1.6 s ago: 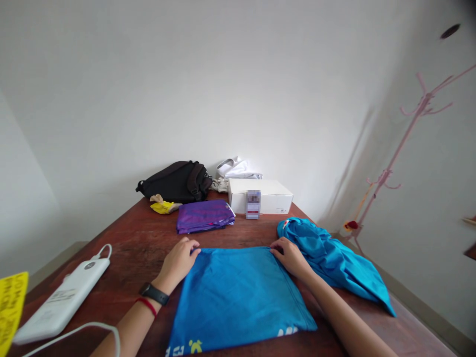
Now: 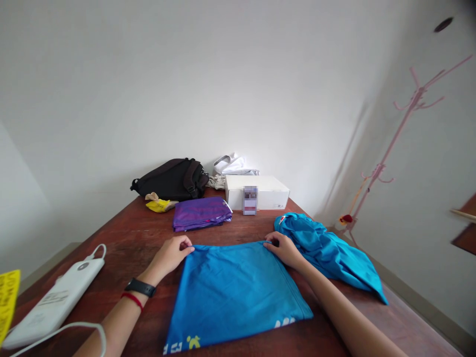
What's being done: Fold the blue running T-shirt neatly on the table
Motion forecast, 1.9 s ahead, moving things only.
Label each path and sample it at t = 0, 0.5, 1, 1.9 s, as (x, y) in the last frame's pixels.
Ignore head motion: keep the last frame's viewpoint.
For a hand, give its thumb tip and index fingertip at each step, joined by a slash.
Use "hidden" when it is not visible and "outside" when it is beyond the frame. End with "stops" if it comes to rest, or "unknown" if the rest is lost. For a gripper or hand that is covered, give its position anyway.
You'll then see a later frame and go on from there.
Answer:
left hand: (194, 247)/(191, 250) (192, 247)/(191, 248) (189, 246)/(191, 244) (230, 275)/(227, 251)
right hand: (265, 243)/(266, 244) (266, 242)/(265, 241) (268, 240)/(264, 243) (247, 274)/(248, 251)

